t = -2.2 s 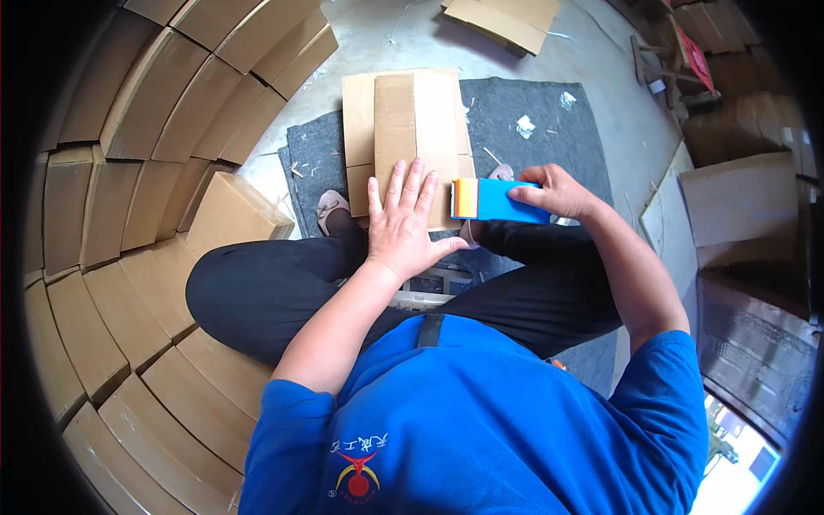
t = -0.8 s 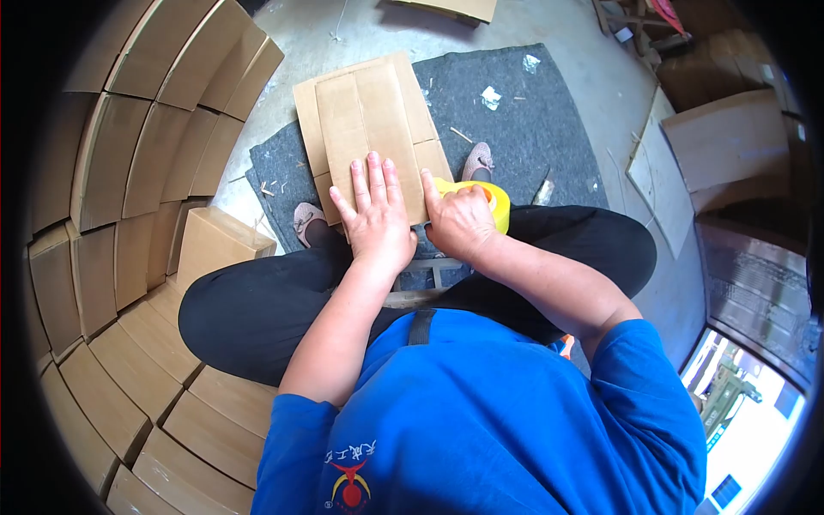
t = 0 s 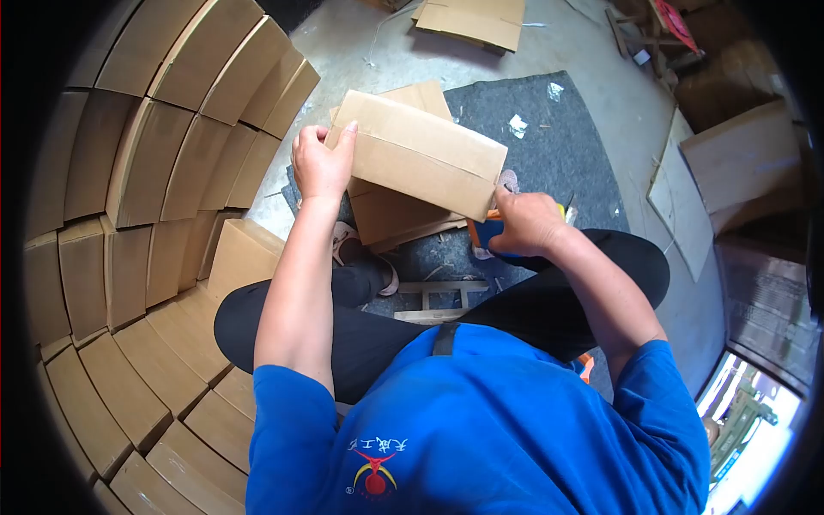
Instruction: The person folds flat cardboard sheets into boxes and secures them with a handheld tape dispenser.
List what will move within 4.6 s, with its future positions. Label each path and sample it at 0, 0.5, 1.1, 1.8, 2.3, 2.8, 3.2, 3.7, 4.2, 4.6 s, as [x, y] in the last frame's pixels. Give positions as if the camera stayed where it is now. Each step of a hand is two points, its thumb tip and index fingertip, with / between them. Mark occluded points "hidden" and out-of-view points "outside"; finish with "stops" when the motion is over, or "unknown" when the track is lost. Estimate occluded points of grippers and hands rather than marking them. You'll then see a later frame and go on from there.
blue and orange tape dispenser: [496, 233] [533, 193] [483, 230] [439, 201] [405, 150] [409, 135] [385, 154] [385, 154] [385, 154] [411, 148]
brown cardboard box: [418, 154] [414, 158] [402, 168] [402, 168] [402, 168] [402, 168] [404, 174] [409, 173] [406, 172] [413, 173]
left hand: [353, 128]/[324, 133] [340, 177]/[321, 181] [391, 190]/[435, 207] [330, 196]/[337, 198] [312, 175]/[316, 185] [318, 179]/[322, 186] [312, 179]/[316, 187] [338, 175]/[341, 179] [343, 175]/[335, 171] [357, 162]/[324, 145]
right hand: [499, 238]/[509, 205] [548, 200]/[553, 172] [515, 247]/[513, 200] [449, 198]/[482, 179] [393, 147]/[433, 128] [375, 155]/[369, 140] [367, 216]/[337, 205] [364, 217]/[342, 206] [384, 132]/[374, 98] [394, 142]/[429, 124]

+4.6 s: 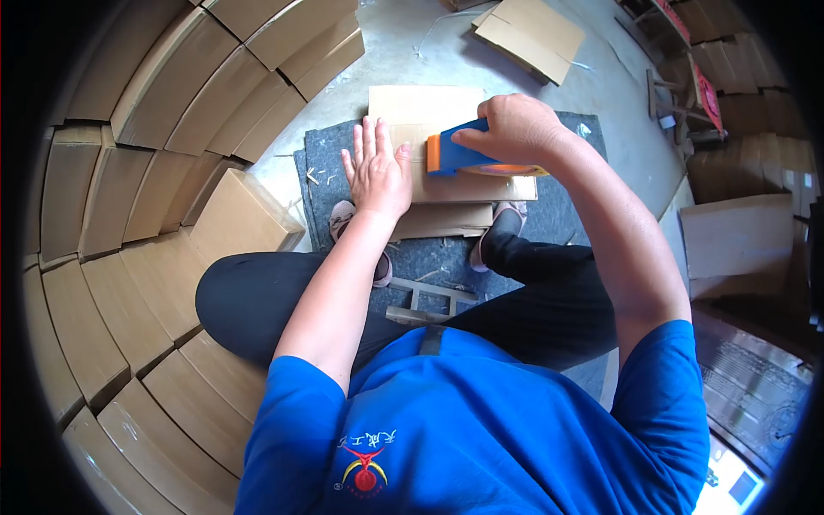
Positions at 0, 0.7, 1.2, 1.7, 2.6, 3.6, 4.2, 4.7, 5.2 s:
blue and orange tape dispenser: [471, 151] [577, 162] [566, 167] [585, 176] [553, 187] [550, 216] stops
brown cardboard box: [451, 174] [458, 165] [461, 166] [459, 167] [467, 164] [448, 164] [450, 167] [449, 162] [380, 97]
left hand: [403, 146]/[374, 119] [408, 150]/[376, 119] [503, 172]/[496, 135] [532, 189]/[522, 134] [529, 205]/[535, 160] [492, 197]/[474, 155] [405, 189]/[371, 166] [390, 201]/[379, 183] [332, 140]/[252, 135]
right hand: [461, 140]/[494, 134] [587, 157]/[591, 150] [585, 162]/[583, 155] [606, 172]/[603, 165] [530, 193]/[524, 159] [521, 184]/[529, 171] [512, 226]/[525, 173] [498, 204]/[513, 182] [454, 154]/[463, 150]

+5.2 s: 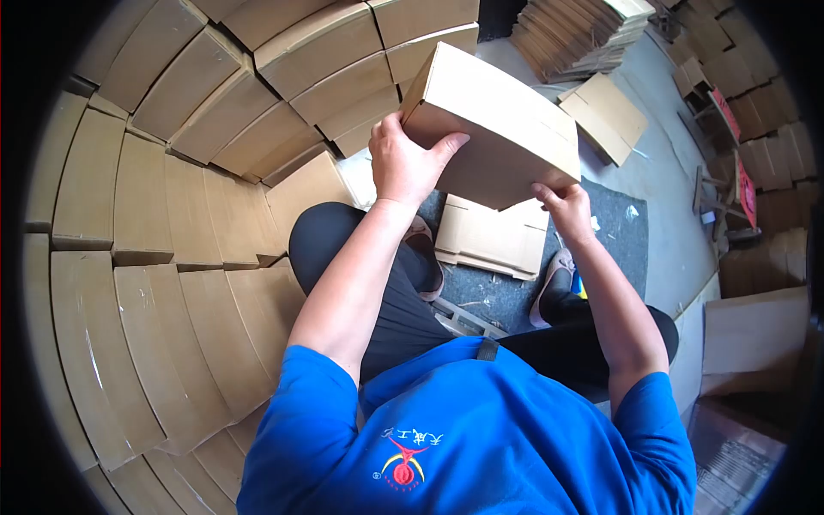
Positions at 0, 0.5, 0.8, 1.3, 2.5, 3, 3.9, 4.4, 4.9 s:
brown cardboard box: [489, 129] [333, 124] [298, 207] [321, 227] [315, 168] [312, 187] [329, 195] [341, 183] [341, 183]
brown cardboard box blank: [492, 237] [492, 237] [492, 237] [492, 237] [492, 237] [492, 237] [492, 237] [492, 237] [506, 194]
left hand: [462, 138]/[399, 114] [316, 104]/[256, 101] [276, 156]/[248, 152] [312, 272]/[294, 270] [328, 172]/[331, 156] [323, 180]/[314, 168] [336, 166]/[311, 156] [515, 161]/[523, 145] [462, 227]/[452, 228]
right hand: [533, 186]/[539, 187] [416, 158]/[421, 167] [360, 202]/[372, 222] [379, 214]/[376, 180] [521, 220]/[518, 219] [499, 239]/[500, 238] [489, 241]/[488, 238] [524, 236]/[524, 231] [532, 253]/[541, 251]

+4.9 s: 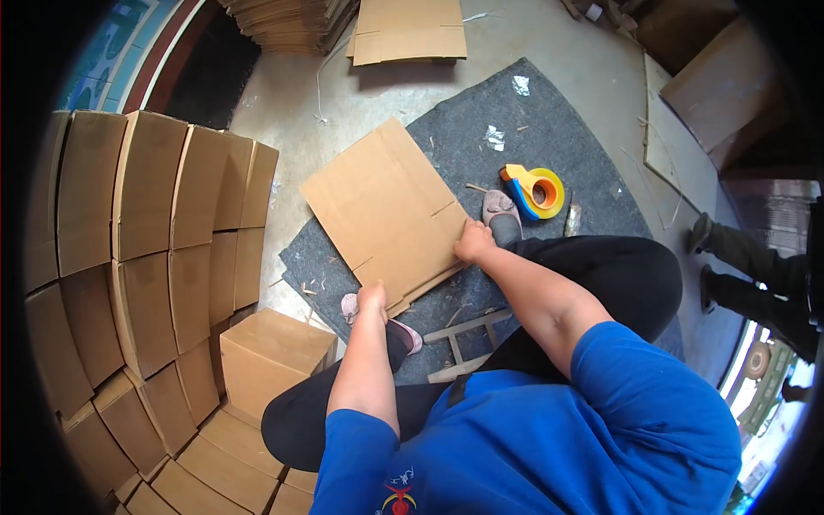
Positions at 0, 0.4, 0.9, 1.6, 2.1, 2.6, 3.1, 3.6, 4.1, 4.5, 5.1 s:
brown cardboard box blank: [386, 210] [378, 216] [402, 244] [388, 247] [394, 265] [389, 237] [402, 248] [395, 266] [380, 249] [388, 257] [384, 255]
left hand: [382, 278]/[377, 280] [367, 281]/[356, 292] [438, 288]/[419, 292] [341, 261]/[342, 274] [365, 290]/[355, 265] [429, 277]/[419, 269] [378, 210]/[353, 171] [350, 262]/[309, 236] [397, 257]/[372, 232] [371, 215]/[361, 219] [368, 216]/[357, 227]
right hand: [460, 240]/[467, 224] [454, 235]/[466, 224] [374, 240]/[388, 225] [459, 253]/[459, 242] [448, 281]/[453, 268] [442, 276]/[443, 252] [443, 276]/[441, 242] [441, 275]/[438, 232] [412, 293]/[406, 248] [420, 333]/[409, 283] unknown

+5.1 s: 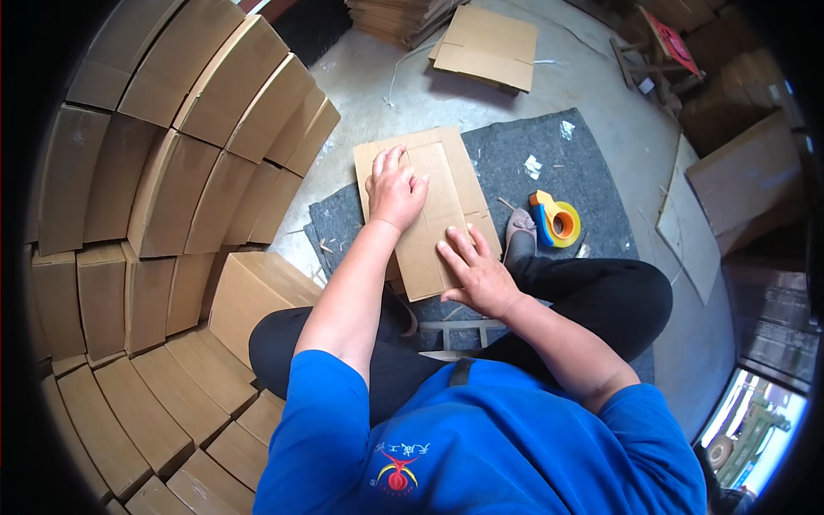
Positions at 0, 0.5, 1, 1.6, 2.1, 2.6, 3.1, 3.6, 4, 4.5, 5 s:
blue and orange tape dispenser: [555, 220] [555, 220] [555, 220] [563, 215] [546, 192] [487, 147] [435, 173] [445, 156] [445, 146] [448, 146] [452, 146]
brown cardboard box blank: [427, 216] [424, 216] [428, 214] [414, 207] [415, 208] [436, 216] [436, 216] [436, 216] [436, 216] [436, 216] [422, 207]
left hand: [424, 180]/[411, 187] [433, 206]/[414, 172] [435, 219]/[420, 190] [442, 225]/[422, 210] [441, 217]/[429, 204] [450, 183]/[461, 149] [381, 165]/[398, 162] [338, 179]/[342, 176] [358, 178]/[358, 181] [372, 182]/[370, 182] [386, 147]/[377, 138]

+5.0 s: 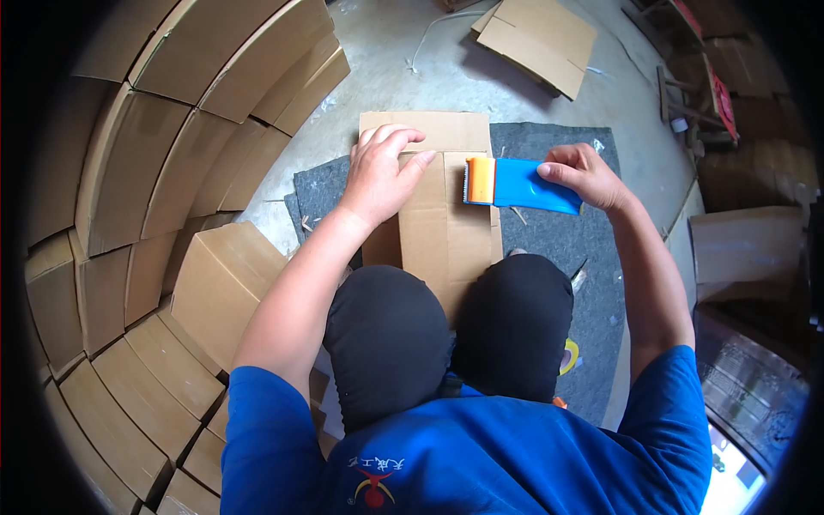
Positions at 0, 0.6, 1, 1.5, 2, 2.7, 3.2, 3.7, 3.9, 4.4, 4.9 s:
blue and orange tape dispenser: [520, 184] [577, 193] [528, 192] [527, 187] [578, 198] [543, 375] [543, 316] [531, 297] [532, 298] [536, 296] [537, 293]
brown cardboard box blank: [447, 229] [443, 224] [445, 223] [428, 223] [448, 241] [448, 241] [448, 241] [443, 234] [444, 230] [448, 250] [453, 244]
left hand: [423, 149]/[412, 131] [453, 155]/[436, 158] [449, 155]/[436, 158] [381, 157]/[397, 164] [399, 148]/[395, 146] [471, 366]/[486, 354] [385, 287]/[386, 291] [391, 279]/[390, 269] [393, 285]/[382, 278] [490, 325]/[465, 281] [488, 323]/[468, 280]
right hand: [537, 169]/[553, 184] [591, 185]/[599, 192] [533, 185]/[558, 187] [494, 193]/[487, 164] [600, 203]/[605, 205] [570, 395]/[572, 363] [559, 320]/[571, 310] [544, 304]/[552, 290] [543, 303]/[553, 292] [549, 304]/[554, 293] [541, 300]/[561, 287]

